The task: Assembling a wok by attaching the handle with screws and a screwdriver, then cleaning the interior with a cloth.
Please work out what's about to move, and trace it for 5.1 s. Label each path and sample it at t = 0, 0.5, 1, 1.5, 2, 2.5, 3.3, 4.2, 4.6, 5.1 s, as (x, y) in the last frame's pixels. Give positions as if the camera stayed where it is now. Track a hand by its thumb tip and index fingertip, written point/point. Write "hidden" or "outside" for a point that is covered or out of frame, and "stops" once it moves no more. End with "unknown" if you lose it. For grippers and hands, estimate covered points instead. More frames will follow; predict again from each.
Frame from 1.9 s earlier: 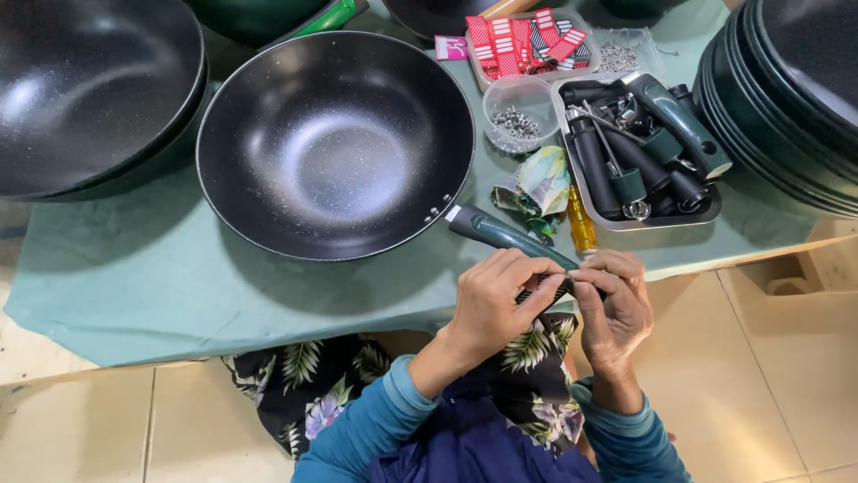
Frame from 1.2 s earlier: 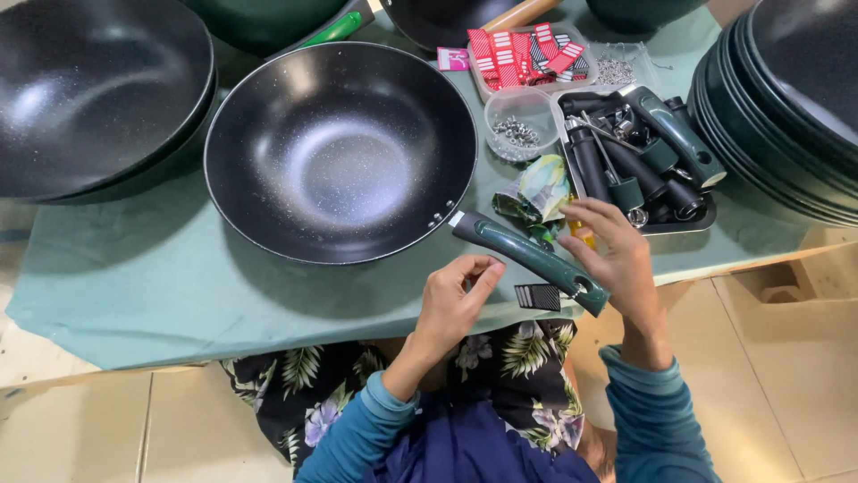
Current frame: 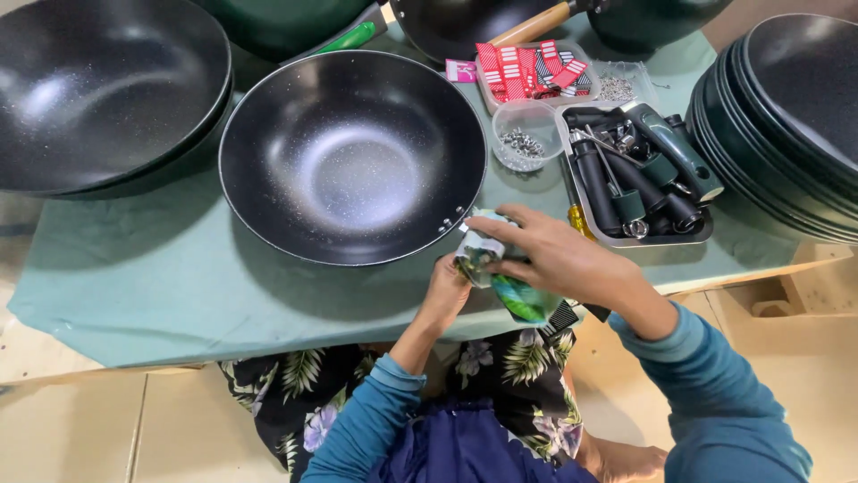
green patterned cloth: (507, 268) (573, 281) (533, 264) (502, 240) (574, 277) (510, 250) (512, 248) (521, 253) (534, 254) (518, 238)
left hand: (497, 259)/(501, 259) (486, 240)/(493, 253) (482, 244)/(489, 260) (486, 253)/(493, 248) (482, 255)/(490, 240) (481, 254)/(488, 246) (477, 252)/(486, 241) stops
right hand: (488, 267)/(468, 220) (571, 286)/(533, 222) (522, 264)/(499, 200) (532, 252)/(478, 209) (587, 294)/(548, 220) (500, 250)/(470, 187) (526, 246)/(462, 223) (526, 260)/(488, 212) (561, 253)/(507, 260) (541, 235)/(482, 232)

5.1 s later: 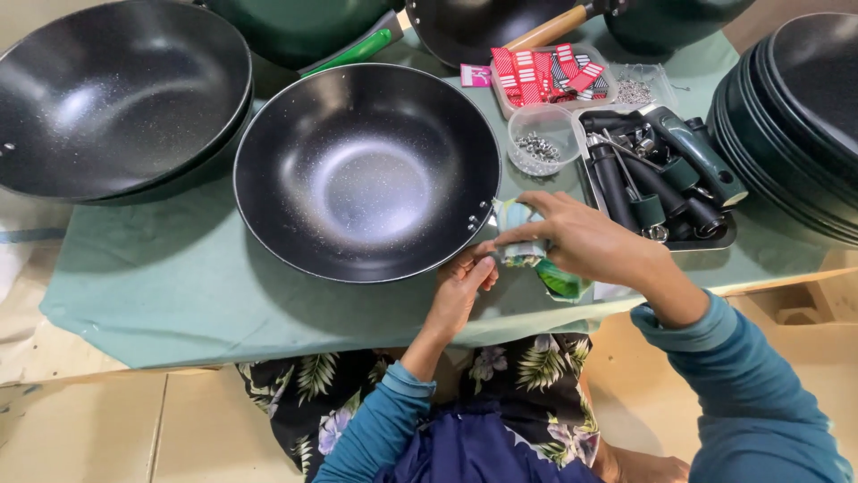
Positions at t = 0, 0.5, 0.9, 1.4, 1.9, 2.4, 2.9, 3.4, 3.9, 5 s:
green patterned cloth: (534, 247) (599, 277) (530, 250) (605, 272) (541, 258) (610, 278) (521, 244) (555, 250) (572, 266) (572, 266)
left hand: (491, 259)/(497, 245) (488, 260)/(499, 246) (486, 261)/(494, 247) (486, 260)/(497, 246) (487, 260)/(492, 244) (488, 262)/(496, 247) (488, 260)/(495, 247) (488, 260)/(499, 247) (488, 259)/(499, 245) (525, 260)/(533, 239)
right hand: (558, 244)/(497, 240) (603, 275)/(551, 237) (559, 251)/(496, 230) (635, 281)/(570, 277) (528, 248)/(491, 206) (600, 275)/(565, 219) (556, 249)/(494, 237) (606, 263)/(528, 244) (580, 271)/(531, 215) (552, 261)/(525, 213)

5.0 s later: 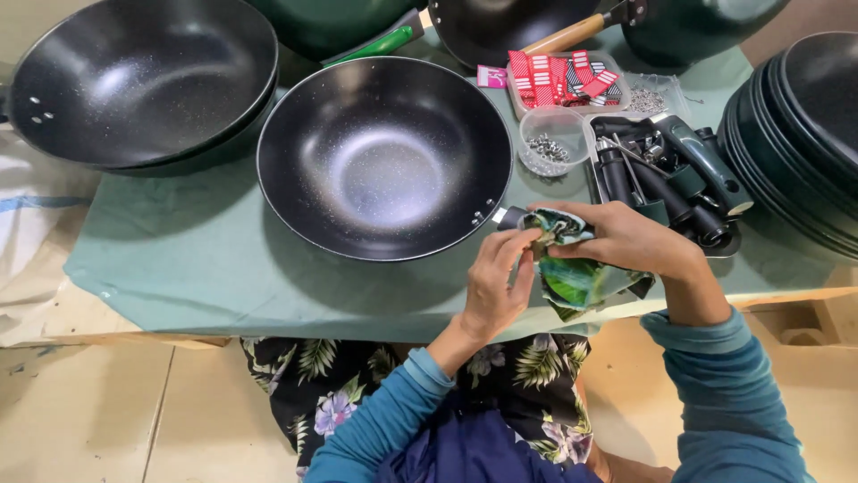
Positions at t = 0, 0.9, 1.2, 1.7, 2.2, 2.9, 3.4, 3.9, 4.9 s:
black wok with dark green handle: (385, 158) (401, 151) (409, 147) (399, 155) (397, 170) (398, 176) (403, 180) stops
green patterned cloth: (574, 264) (652, 203) (609, 178) (535, 147) (431, 195) (402, 217) (424, 215) (452, 196) (418, 194)
black-and-white patterned hang tag: hidden hidden hidden (257, 403) (141, 236) (133, 208) stops
left hand: (528, 253)/(537, 233) (536, 266)/(558, 272) (499, 293)/(510, 293) (288, 292)/(260, 283) (175, 206)/(168, 196) (253, 206)/(263, 209) (423, 233)/(420, 191) (455, 224)/(464, 190) (431, 218)/(429, 186)
right hand: (555, 257)/(531, 210) (662, 185)/(665, 191) (622, 157)/(631, 133) (538, 133)/(560, 103) (437, 187)/(449, 120) (514, 214)/(504, 204) (514, 237)/(502, 225) (522, 249)/(499, 242) (517, 245)/(498, 243)

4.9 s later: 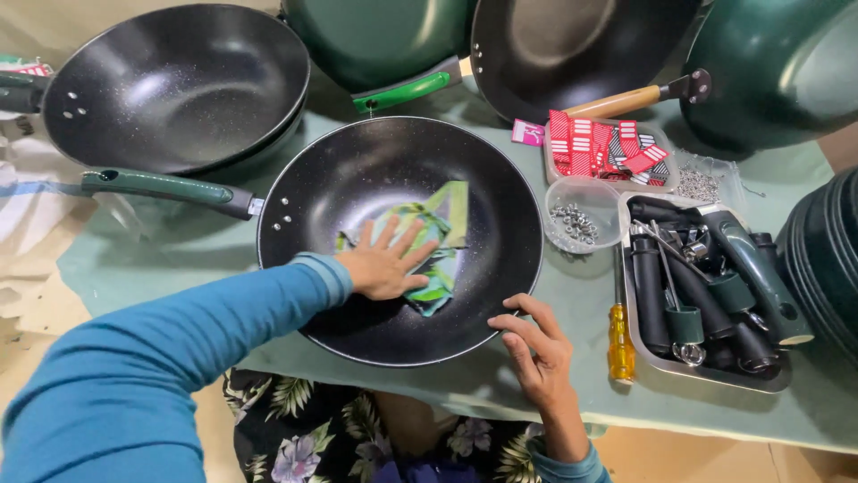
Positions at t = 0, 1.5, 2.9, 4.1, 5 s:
green patterned cloth: (422, 248) (461, 242) (418, 233) (438, 297) (392, 298)
left hand: (431, 277)/(437, 240) (472, 277)/(472, 243) (422, 264)/(429, 234) (434, 343)/(441, 328) (394, 336)/(376, 333)
right hand: (512, 335)/(494, 324) (559, 355)/(510, 329) (561, 338)/(516, 324) (561, 327)/(517, 323) (560, 323)/(517, 320)

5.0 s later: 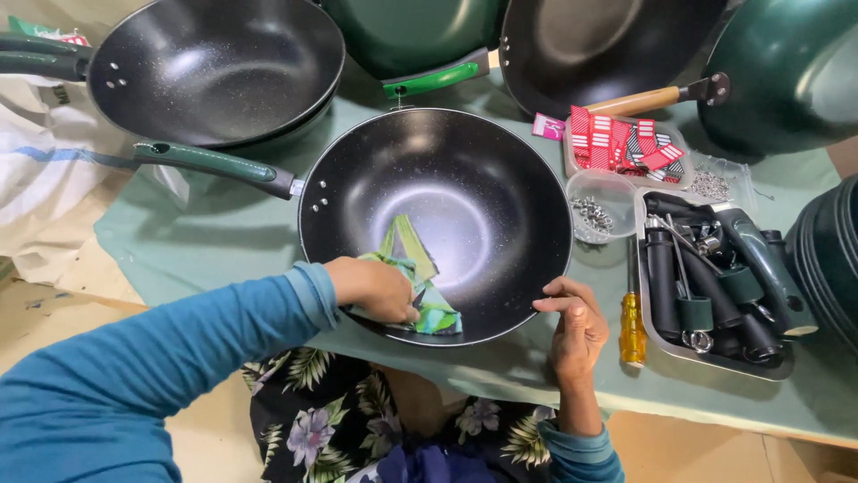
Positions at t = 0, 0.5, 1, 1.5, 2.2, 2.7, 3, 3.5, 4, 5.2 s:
green patterned cloth: (413, 279) (364, 244) (511, 258) (417, 172) (481, 165) (399, 235) (470, 256) (427, 183) (440, 288) (471, 287)
left hand: (414, 315)/(395, 312) (366, 276)/(357, 254) (507, 298)/(518, 298) (435, 212)/(426, 194) (477, 202)/(488, 175) (436, 263)/(420, 258) (489, 303)/(471, 296) (446, 228)/(433, 199) (464, 329)/(438, 322) (451, 329)/(484, 311)
right hand: (581, 304)/(538, 302) (580, 303)/(537, 301) (612, 328)/(542, 305) (604, 321)/(541, 307) (602, 315)/(544, 304) stops

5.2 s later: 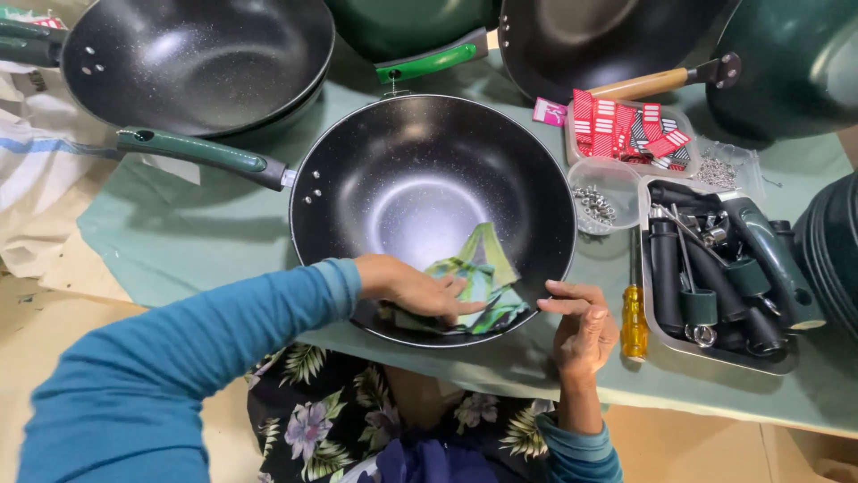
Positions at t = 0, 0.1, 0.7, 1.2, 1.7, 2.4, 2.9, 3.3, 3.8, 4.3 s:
green patterned cloth: (472, 284) (496, 267) (417, 166) (513, 225) (397, 130) (434, 270) (434, 270) (437, 247) (409, 190) (312, 219)
left hand: (451, 328)/(485, 307) (486, 307)/(515, 286) (427, 210)/(424, 183) (488, 268)/(528, 241) (394, 183)/(407, 155) (364, 192)/(378, 178) (257, 188)/(280, 180) (263, 194)/(287, 198) (258, 191)/(286, 202) (267, 191)/(290, 182)
right hand: (604, 309)/(545, 302) (605, 310)/(546, 302) (605, 310)/(546, 303) (606, 309)/(549, 301) (607, 309)/(548, 303) (609, 305)/(553, 305) (521, 276)/(511, 285) (433, 306)/(401, 289) (380, 234)/(359, 202) (296, 239)/(270, 197)

